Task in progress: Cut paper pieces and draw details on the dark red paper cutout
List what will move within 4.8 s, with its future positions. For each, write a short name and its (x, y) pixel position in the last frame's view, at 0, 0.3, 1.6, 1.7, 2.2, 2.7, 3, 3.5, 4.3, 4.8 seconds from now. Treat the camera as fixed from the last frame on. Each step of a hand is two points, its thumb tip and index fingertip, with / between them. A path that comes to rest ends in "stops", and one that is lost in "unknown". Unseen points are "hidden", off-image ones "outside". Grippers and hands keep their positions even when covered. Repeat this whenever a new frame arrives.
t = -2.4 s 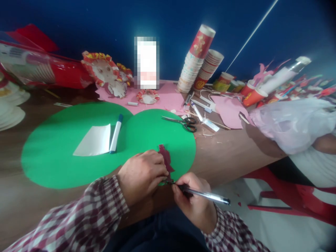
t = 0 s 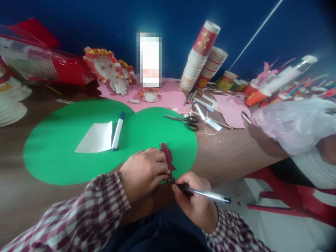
black and silver pen: (201, 192) (203, 191) (201, 191) (201, 191) (201, 192) (206, 189) (202, 191) (200, 190) (200, 190) (198, 177)
right hand: (175, 185)/(178, 188) (176, 185)/(179, 188) (175, 185)/(177, 189) (174, 185)/(177, 188) (174, 186)/(176, 188) (176, 185)/(179, 186) (175, 185)/(178, 188) (173, 185)/(176, 186) (174, 185)/(176, 186) (187, 168)/(179, 166)

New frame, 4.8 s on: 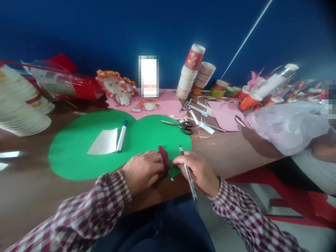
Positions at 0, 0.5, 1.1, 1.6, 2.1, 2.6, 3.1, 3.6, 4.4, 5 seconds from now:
black and silver pen: (188, 173) (178, 168) (178, 170) (178, 170) (178, 168) (178, 168) (177, 168) (177, 168) (187, 136) (182, 138)
left hand: (161, 172)/(165, 175) (160, 176)/(164, 175) (165, 227)/(167, 231) unknown
right hand: (179, 165)/(172, 164) (172, 163)/(168, 164) (176, 163)/(166, 164) (176, 163)/(165, 164) (173, 163)/(165, 164) (173, 163)/(166, 164) (173, 163)/(168, 165) (174, 163)/(168, 166) (169, 138)/(169, 140) (167, 141)/(170, 143)

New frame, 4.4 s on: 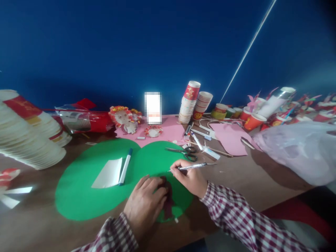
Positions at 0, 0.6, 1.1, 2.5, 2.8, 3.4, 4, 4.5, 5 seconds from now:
black and silver pen: (190, 167) (185, 168) (184, 169) (184, 169) (184, 169) (186, 167) (184, 167) (177, 159) (176, 165)
right hand: (172, 169)/(172, 171) (170, 172)/(173, 174) (170, 172)/(173, 174) (170, 172)/(173, 174) (170, 173)/(173, 174) (171, 170)/(174, 173) (170, 172)/(172, 171) (166, 164)/(167, 165) (164, 173)/(167, 174)

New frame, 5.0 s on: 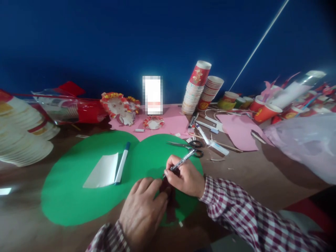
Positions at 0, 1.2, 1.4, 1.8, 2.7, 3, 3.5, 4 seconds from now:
left hand: (165, 196)/(166, 199) (166, 197)/(166, 200) (166, 197)/(167, 200) (167, 197)/(166, 199) (166, 196)/(168, 196) (164, 198)/(169, 194) stops

